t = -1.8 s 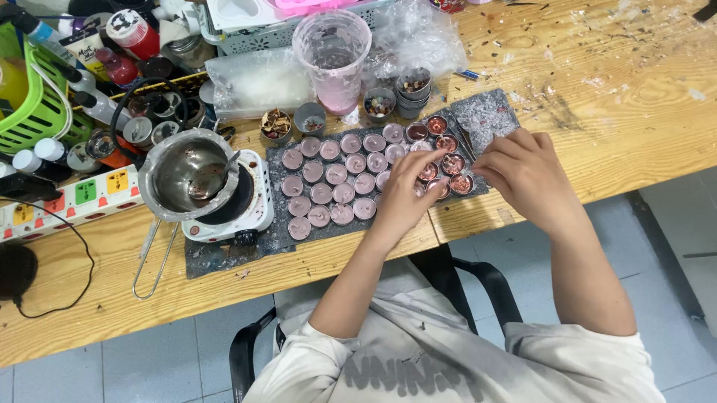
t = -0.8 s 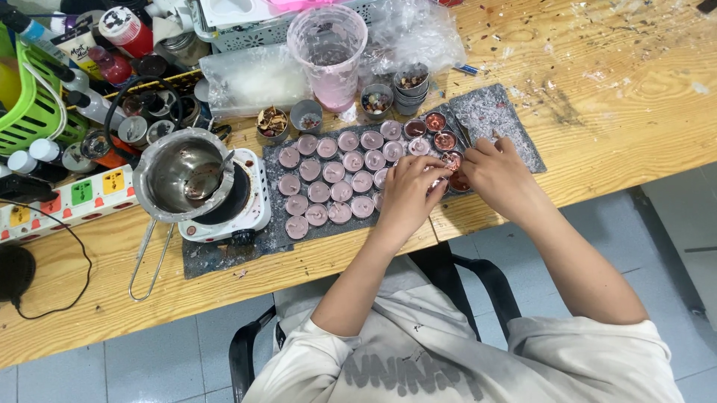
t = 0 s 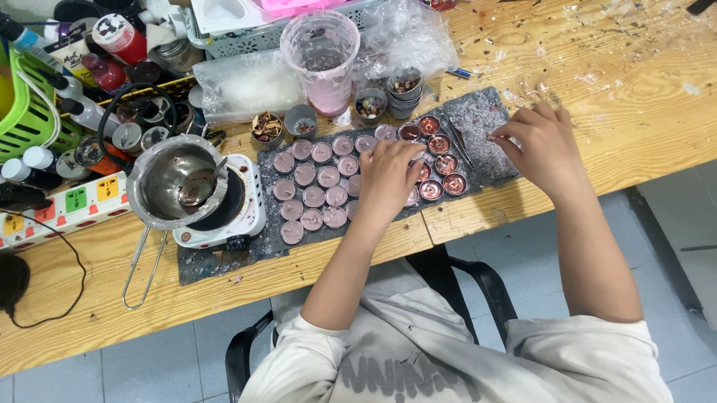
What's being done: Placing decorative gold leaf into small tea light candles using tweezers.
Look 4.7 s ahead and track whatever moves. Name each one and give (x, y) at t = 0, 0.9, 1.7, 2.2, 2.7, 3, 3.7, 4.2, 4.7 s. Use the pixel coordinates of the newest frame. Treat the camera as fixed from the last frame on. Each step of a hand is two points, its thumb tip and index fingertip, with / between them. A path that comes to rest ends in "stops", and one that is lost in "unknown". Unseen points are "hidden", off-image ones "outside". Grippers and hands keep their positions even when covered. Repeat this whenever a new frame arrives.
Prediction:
left hand: (421, 164)/(422, 147) (398, 123)/(405, 117) (336, 176)/(335, 156) (367, 221)/(356, 192) (371, 221)/(358, 195) (371, 221)/(358, 193) (376, 220)/(355, 201) (374, 221)/(359, 198) (379, 220)/(361, 196)
right hand: (499, 144)/(499, 139) (458, 120)/(462, 115) (458, 155)/(469, 153) (397, 210)/(399, 180) (390, 209)/(401, 188) (389, 211)/(398, 189) (393, 213)/(402, 185) stops

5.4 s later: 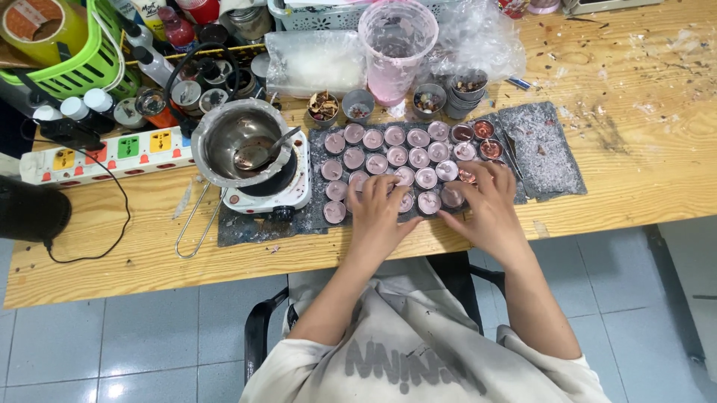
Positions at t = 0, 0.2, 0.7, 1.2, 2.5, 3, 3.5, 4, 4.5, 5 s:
pink tea light candle: (404, 201) (404, 201) (405, 202) (413, 199) (429, 205) (434, 200) (423, 200) hidden hidden hidden
left hand: (419, 223)/(406, 188) (402, 225)/(389, 185) (391, 225)/(381, 187) (384, 222)/(367, 192) (393, 203)/(385, 202) (362, 204)/(359, 194) (340, 212)/(335, 203) (348, 217)/(344, 212) (362, 222)/(354, 213) (372, 224)/(365, 196)
right hand: (442, 215)/(450, 189) (413, 218)/(424, 191) (399, 215)/(409, 194) (411, 212)/(419, 192) (403, 213)/(411, 189) (446, 205)/(434, 184) (420, 215)/(420, 185) (378, 221)/(392, 198) stops

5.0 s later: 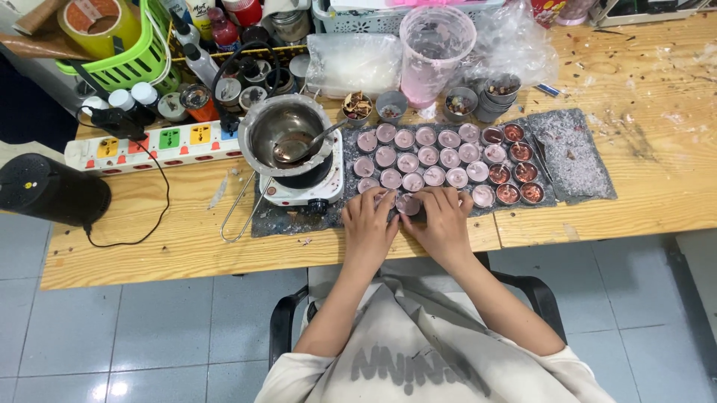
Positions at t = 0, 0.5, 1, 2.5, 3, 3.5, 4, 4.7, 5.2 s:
pink tea light candle: (408, 205) (408, 204) (434, 190) (419, 196) (418, 193) (420, 191) (422, 189) (428, 182) (423, 183)
left hand: (398, 220)/(393, 193) (400, 223)/(398, 195) (399, 212)/(398, 187) (405, 199)/(411, 183) (406, 200)/(410, 184) (402, 199)/(408, 193) (399, 194)/(415, 187) (421, 210)/(422, 191) (415, 205)/(416, 197)
right hand: (404, 217)/(416, 195) (406, 217)/(411, 192) (437, 199)/(434, 178) (420, 211)/(429, 182) (413, 208)/(425, 184) (416, 204)/(428, 183) (422, 203)/(438, 176) (424, 195)/(441, 173) (418, 194)/(433, 177)

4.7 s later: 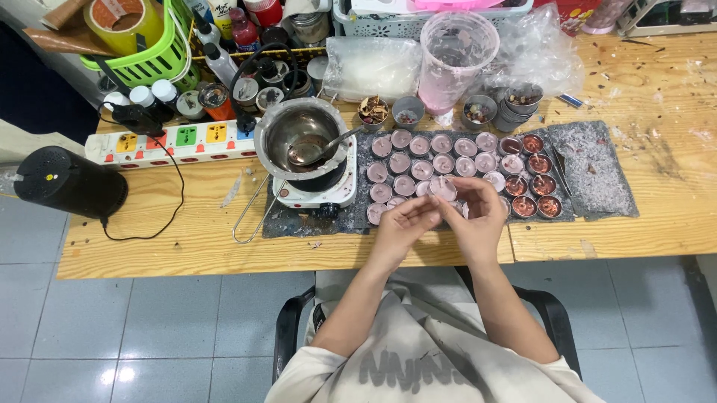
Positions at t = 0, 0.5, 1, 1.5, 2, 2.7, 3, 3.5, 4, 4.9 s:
pink tea light candle: (441, 189) (436, 190) (464, 185) (464, 190) (445, 198) (438, 201) (437, 202) (428, 212) stops
left hand: (434, 217)/(435, 197) (427, 211)/(428, 203) (311, 134)/(306, 133) (425, 193)/(417, 178) (437, 193)/(432, 205) (418, 193)/(435, 192) (418, 197)/(429, 193) (404, 209)/(401, 192) (405, 216)/(401, 198) (421, 232)/(412, 202)
right hand: (437, 202)/(455, 180) (431, 201)/(447, 184) (474, 191)/(480, 176) (484, 190)/(474, 178) (454, 208)/(463, 187) (433, 216)/(448, 184) (429, 214)/(438, 183) (425, 232)/(423, 195) (421, 223)/(421, 215) (430, 219)/(429, 210)

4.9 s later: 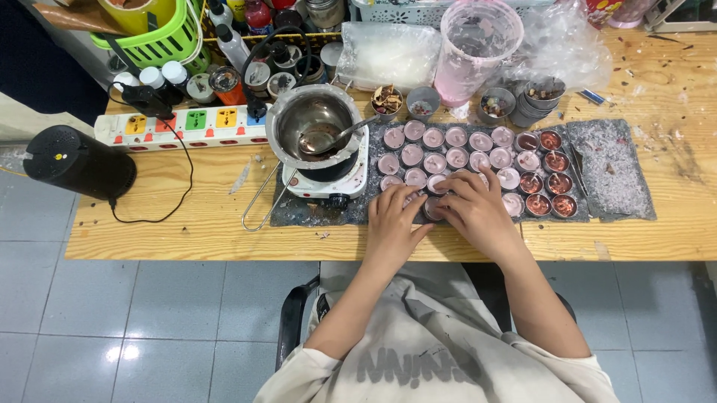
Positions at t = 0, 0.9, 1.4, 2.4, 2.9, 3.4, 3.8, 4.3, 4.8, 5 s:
pink tea light candle: hidden (405, 205) (407, 202) (412, 206) (429, 210) (430, 215) (423, 216) (426, 215) (412, 205) hidden
left hand: (431, 229)/(423, 198) (401, 223)/(395, 193) (401, 221)/(393, 190) (395, 218)/(381, 194) (400, 211)/(401, 196) (419, 216)/(423, 222) (409, 210)/(420, 218) (396, 205)/(407, 219) (376, 218)/(373, 213) (375, 219)/(372, 213)
right hand: (440, 216)/(440, 207) (406, 207)/(408, 198) (419, 206)/(420, 198) (412, 220)/(410, 196) (438, 227)/(432, 195) (434, 232)/(430, 203) (431, 235)/(425, 202) (433, 233)/(426, 201) (412, 221)/(410, 198) (400, 228)/(384, 192)

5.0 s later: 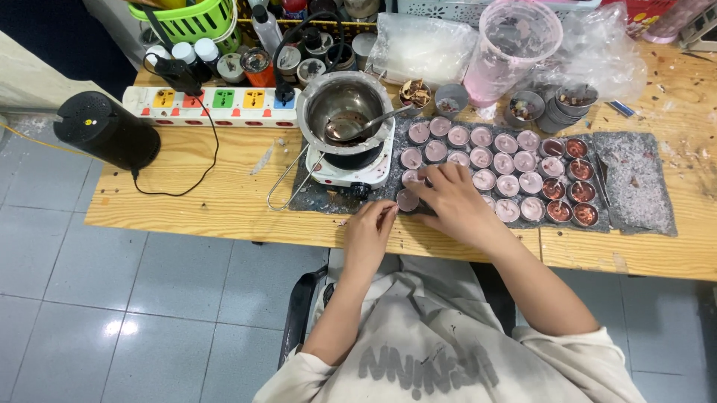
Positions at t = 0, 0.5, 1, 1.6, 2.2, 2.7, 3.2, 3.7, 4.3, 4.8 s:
pink tea light candle: (408, 199) (407, 200) (412, 199) (450, 178) (458, 178) (460, 181) (464, 181) (466, 182) (406, 200) (400, 196)
left hand: (396, 210)/(394, 204) (392, 210)/(392, 202) (393, 214)/(396, 200) (411, 208)/(409, 199) (421, 213)/(417, 200) (419, 209)/(416, 203) (418, 208)/(415, 203) (416, 211)/(416, 205) (367, 175)/(370, 163) (356, 121)/(349, 107)
right hand: (420, 221)/(408, 183) (411, 216)/(405, 191) (420, 217)/(409, 189) (458, 179)/(451, 167) (464, 181)/(459, 166) (466, 184)/(461, 168) (469, 185)/(464, 169) (472, 184)/(466, 169) (413, 218)/(399, 185) (397, 211)/(389, 182)

